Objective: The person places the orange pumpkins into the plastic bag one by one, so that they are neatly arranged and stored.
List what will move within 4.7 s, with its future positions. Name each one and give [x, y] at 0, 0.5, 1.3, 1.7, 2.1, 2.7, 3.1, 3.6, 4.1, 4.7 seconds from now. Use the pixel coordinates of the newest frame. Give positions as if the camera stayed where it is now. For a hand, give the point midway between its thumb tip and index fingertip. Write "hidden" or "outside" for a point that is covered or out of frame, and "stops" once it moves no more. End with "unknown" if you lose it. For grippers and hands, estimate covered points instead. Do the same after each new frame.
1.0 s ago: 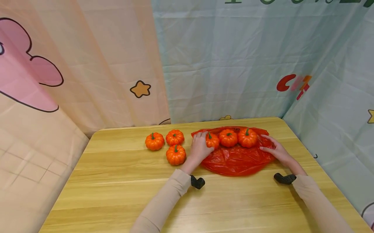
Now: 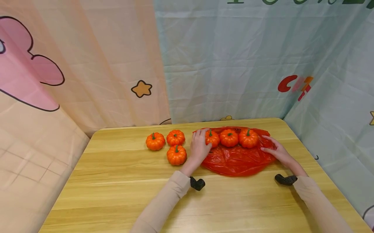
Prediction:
small orange pumpkin: [155, 142] [155, 142] [155, 142] [155, 142] [155, 142] [155, 141] [155, 140] [155, 140] [156, 137] [168, 130]
left hand: [209, 136] [198, 131] [165, 133] [156, 135] [153, 137] [153, 138] [154, 139] [153, 140] [154, 136] [167, 128]

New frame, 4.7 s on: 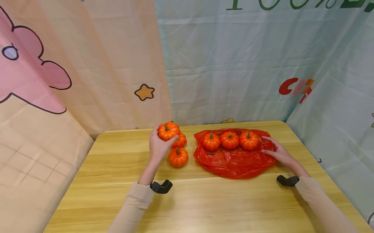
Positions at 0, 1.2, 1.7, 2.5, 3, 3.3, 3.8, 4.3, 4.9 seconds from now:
small orange pumpkin: [169, 132] [227, 138] [241, 146] [253, 155] stops
left hand: [168, 130] [227, 136] [242, 145] [254, 155] [255, 157] [254, 156] [253, 156] [252, 152] [234, 140]

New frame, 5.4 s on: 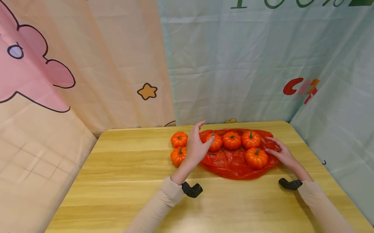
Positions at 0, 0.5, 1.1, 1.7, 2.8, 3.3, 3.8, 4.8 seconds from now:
small orange pumpkin: [179, 156] [179, 156] [179, 156] [181, 156] [180, 156] [180, 156] [181, 156] [192, 153]
left hand: [208, 129] [179, 133] [174, 148] [180, 153] [181, 154] [180, 154] [180, 157] [192, 152]

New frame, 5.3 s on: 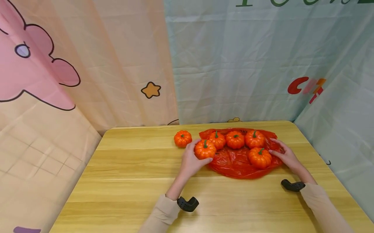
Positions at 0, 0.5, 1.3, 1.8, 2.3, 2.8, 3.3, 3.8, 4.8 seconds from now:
small orange pumpkin: [205, 150] [219, 149] [232, 150] [237, 153] [239, 155] stops
left hand: [205, 150] [220, 148] [233, 149] [238, 152] [239, 154] [237, 157] [237, 158] [236, 157] [211, 142]

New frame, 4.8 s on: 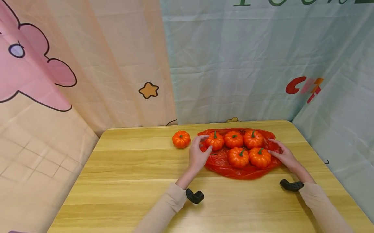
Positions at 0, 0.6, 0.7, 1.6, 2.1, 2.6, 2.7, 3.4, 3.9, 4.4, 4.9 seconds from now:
small orange pumpkin: [181, 139] [181, 139] [181, 139] [181, 138] [181, 138] [181, 138] [181, 138] [182, 141] [184, 141] [194, 141] [212, 144]
left hand: [209, 142] [182, 141] [179, 140] [181, 137] [181, 137] [181, 137] [181, 137] [182, 140] [184, 140] [195, 140] [212, 144]

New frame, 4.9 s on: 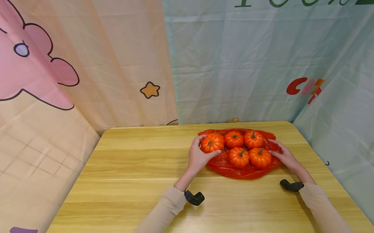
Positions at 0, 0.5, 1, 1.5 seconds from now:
small orange pumpkin: [212, 144] [217, 149] [218, 154] [218, 156]
left hand: [212, 143] [219, 148] [219, 153] [220, 156]

